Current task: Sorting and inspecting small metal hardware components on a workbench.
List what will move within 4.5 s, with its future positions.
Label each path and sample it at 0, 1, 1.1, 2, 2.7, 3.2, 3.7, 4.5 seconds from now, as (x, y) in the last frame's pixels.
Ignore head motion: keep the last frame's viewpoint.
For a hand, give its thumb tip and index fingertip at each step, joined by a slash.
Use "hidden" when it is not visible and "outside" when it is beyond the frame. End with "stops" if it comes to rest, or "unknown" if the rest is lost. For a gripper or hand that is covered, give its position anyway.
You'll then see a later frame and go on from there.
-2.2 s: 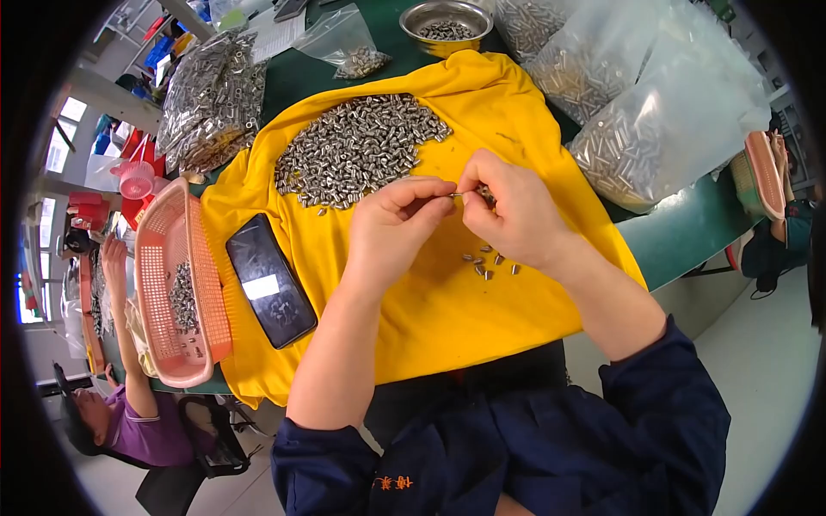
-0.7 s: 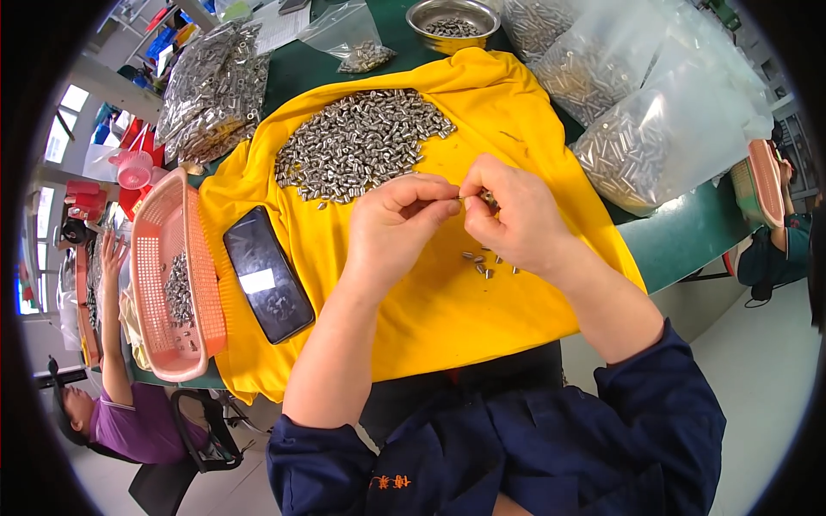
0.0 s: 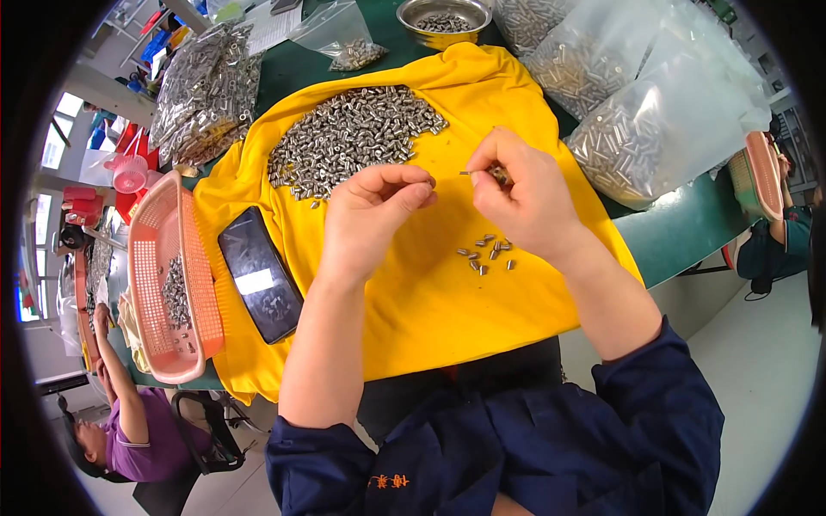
thin metal pin tool: (484, 173) (470, 189) (468, 191) (485, 188) (446, 207) (442, 211) (480, 145) (478, 146)
small silver metal sleeve: (431, 183) (446, 193) (446, 193) (451, 189) hidden hidden hidden hidden
left hand: (421, 188)/(422, 177) (438, 198)/(440, 187) (438, 198)/(438, 188) (443, 190)/(443, 177) (391, 116)/(392, 108) (355, 53)/(351, 33) (375, 197)/(373, 186) (404, 191)/(401, 184)

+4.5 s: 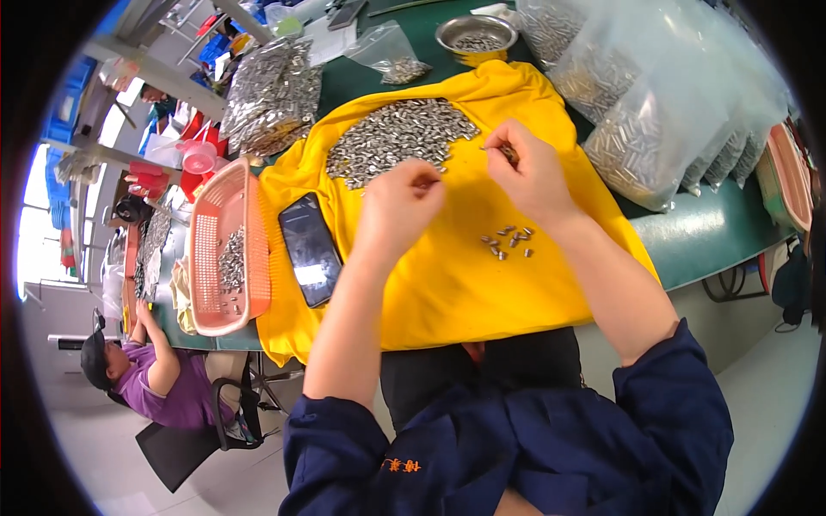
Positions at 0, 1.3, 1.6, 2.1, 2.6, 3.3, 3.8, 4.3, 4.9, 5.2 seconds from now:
thin metal pin tool: (499, 148) (489, 164) (486, 173) (484, 173) (488, 172) (495, 174) (497, 170) (500, 171) (491, 168) (484, 168)
small silver metal sleeve: (432, 183) (471, 173) (471, 178) (465, 172) (474, 172) (481, 176) (475, 177) (483, 177) (454, 170) (452, 174)
left hand: (437, 186)/(436, 181) (461, 178)/(463, 163) (465, 183)/(467, 171) (457, 170)/(465, 162) (466, 171)/(471, 170) (476, 183)/(476, 175) (474, 185)/(472, 171) (477, 185)/(476, 175) (450, 176)/(454, 164) (448, 179)/(451, 160)
right hand: (491, 153)/(494, 148) (489, 168)/(484, 163) (484, 177)/(483, 171) (480, 179)/(481, 173) (482, 180)/(483, 175) (492, 179)/(490, 172) (493, 171)/(490, 169) (493, 172)/(489, 169) (487, 171)/(484, 167) (482, 173)/(480, 170)

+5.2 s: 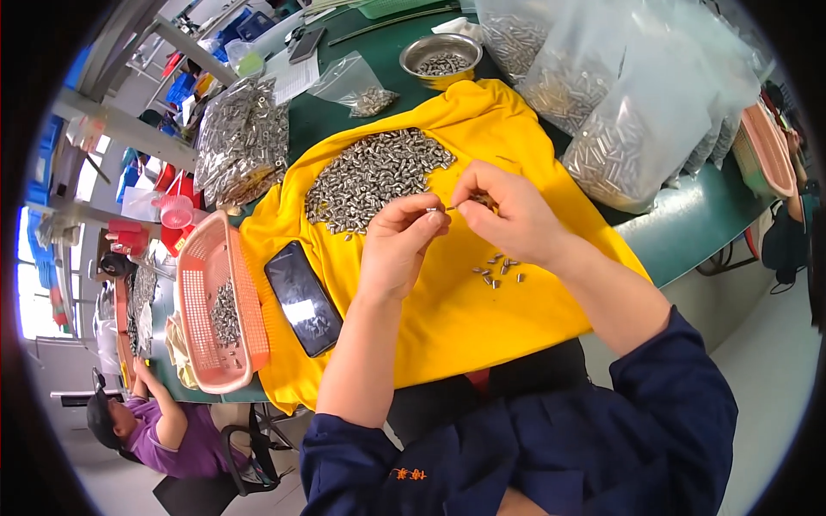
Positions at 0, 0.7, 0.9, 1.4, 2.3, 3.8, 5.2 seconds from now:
thin metal pin tool: (467, 203) (463, 211) (465, 211) (523, 152) (493, 188) (472, 172) (471, 185)
small silver metal sleeve: (435, 210) (446, 217) (447, 216) (370, 192) hidden hidden hidden
left hand: (432, 216)/(433, 196) (443, 224)/(445, 211) (443, 221)/(444, 207) (364, 199)/(364, 190) (335, 62)/(338, 56) (405, 176)/(405, 172) (452, 216)/(457, 208)
right hand: (466, 208)/(463, 204) (456, 221)/(461, 207) (457, 219)/(462, 206) (514, 156)/(515, 151) (490, 197)/(485, 188) (469, 183)/(468, 175) (464, 189)/(460, 185)

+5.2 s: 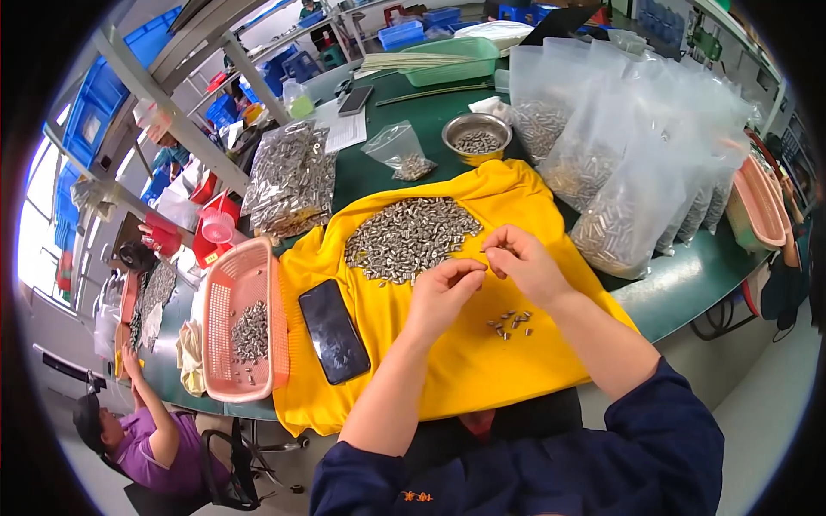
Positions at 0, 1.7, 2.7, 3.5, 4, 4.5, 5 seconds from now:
thin metal pin tool: (496, 249) (517, 250) (499, 270) (514, 252) (503, 262) stops
small silver metal sleeve: (483, 270) (464, 265) (484, 274) (477, 267) (483, 269) stops
left hand: (477, 274)/(481, 268) (464, 271)/(463, 262) (478, 277)/(479, 268) (465, 270)/(464, 262) (472, 270)/(475, 259) (480, 275)/(482, 264) (480, 277)/(481, 265)
right hand: (490, 252)/(487, 248) (509, 257)/(509, 251) (494, 275)/(497, 267) (512, 249)/(514, 244) (500, 265)/(502, 259) (493, 277)/(496, 269) (496, 266)/(495, 255)

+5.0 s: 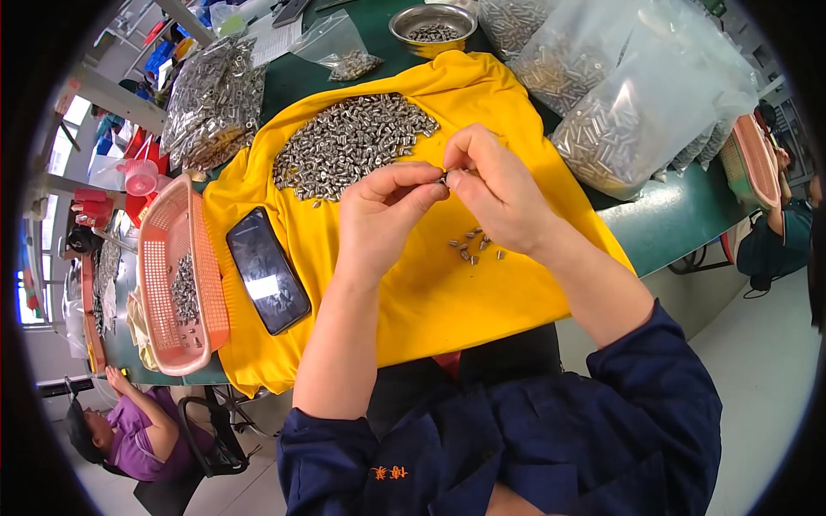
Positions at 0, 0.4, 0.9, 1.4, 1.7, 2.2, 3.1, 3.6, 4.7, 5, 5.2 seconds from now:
thin metal pin tool: (460, 172) (467, 158) (473, 167) (463, 171) (477, 146) (466, 148) (462, 153) (459, 170) (475, 161) (460, 173) (459, 176)
small silver metal sleeve: (443, 179) (404, 178) (311, 20) hidden hidden hidden hidden hidden hidden hidden hidden
small silver metal sleeve: hidden hidden hidden hidden hidden hidden (404, 218) (433, 182) (410, 184) (418, 180) (430, 186)
left hand: (435, 188)/(436, 172) (405, 186)/(406, 174) (310, 23)/(307, 18) (319, 24)/(319, 22) (350, 72)/(352, 62) (385, 165)/(386, 158) (403, 221)/(403, 212) (421, 187)/(425, 173) (407, 189)/(409, 180) (413, 189)/(416, 178) (416, 188)/(421, 176)
right hand: (456, 174)/(455, 159) (469, 159)/(468, 154) (471, 174)/(470, 165) (463, 183)/(462, 172) (472, 156)/(472, 150) (461, 155)/(462, 148) (457, 158)/(458, 150) (457, 174)/(456, 173) (463, 171)/(464, 164) (458, 175)/(456, 171) (456, 181)/(456, 176)

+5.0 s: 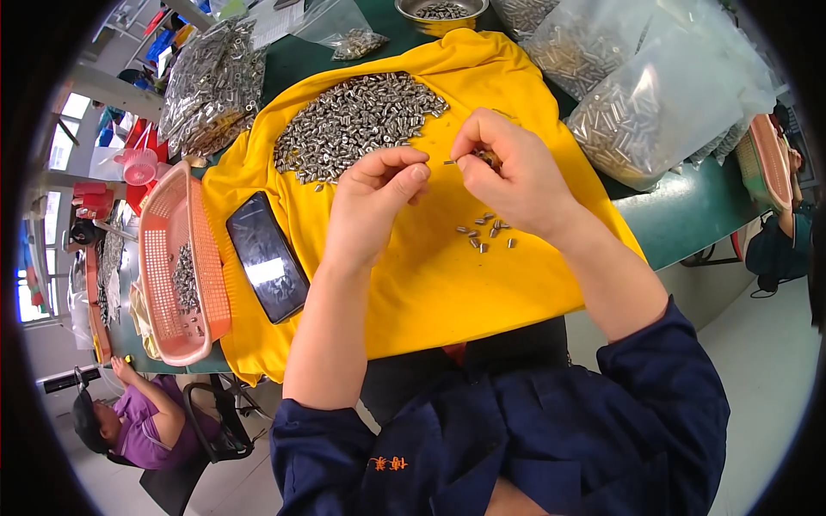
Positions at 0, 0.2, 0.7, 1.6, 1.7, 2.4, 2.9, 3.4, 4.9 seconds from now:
thin metal pin tool: (470, 159) (468, 161) (464, 171) (452, 176) (453, 170) (465, 153) (465, 167) (460, 171) (463, 165)
small silver metal sleeve: (425, 165) (437, 172) (442, 171) (433, 173) (436, 171) (420, 164) (442, 174) stops
left hand: (419, 174)/(422, 162) (422, 174)/(427, 160) (431, 175)/(431, 163) (424, 170)/(436, 170) (425, 171)/(435, 168) (413, 171)/(416, 160) (430, 179)/(432, 166) (434, 181)/(436, 172) (427, 177)/(430, 164)
right hand: (467, 160)/(466, 156) (465, 167)/(466, 161) (457, 177)/(459, 169) (452, 183)/(449, 172) (451, 180)/(449, 166) (458, 164)/(454, 156) (462, 172)/(461, 166) (456, 180)/(460, 170) (460, 171)/(461, 165)

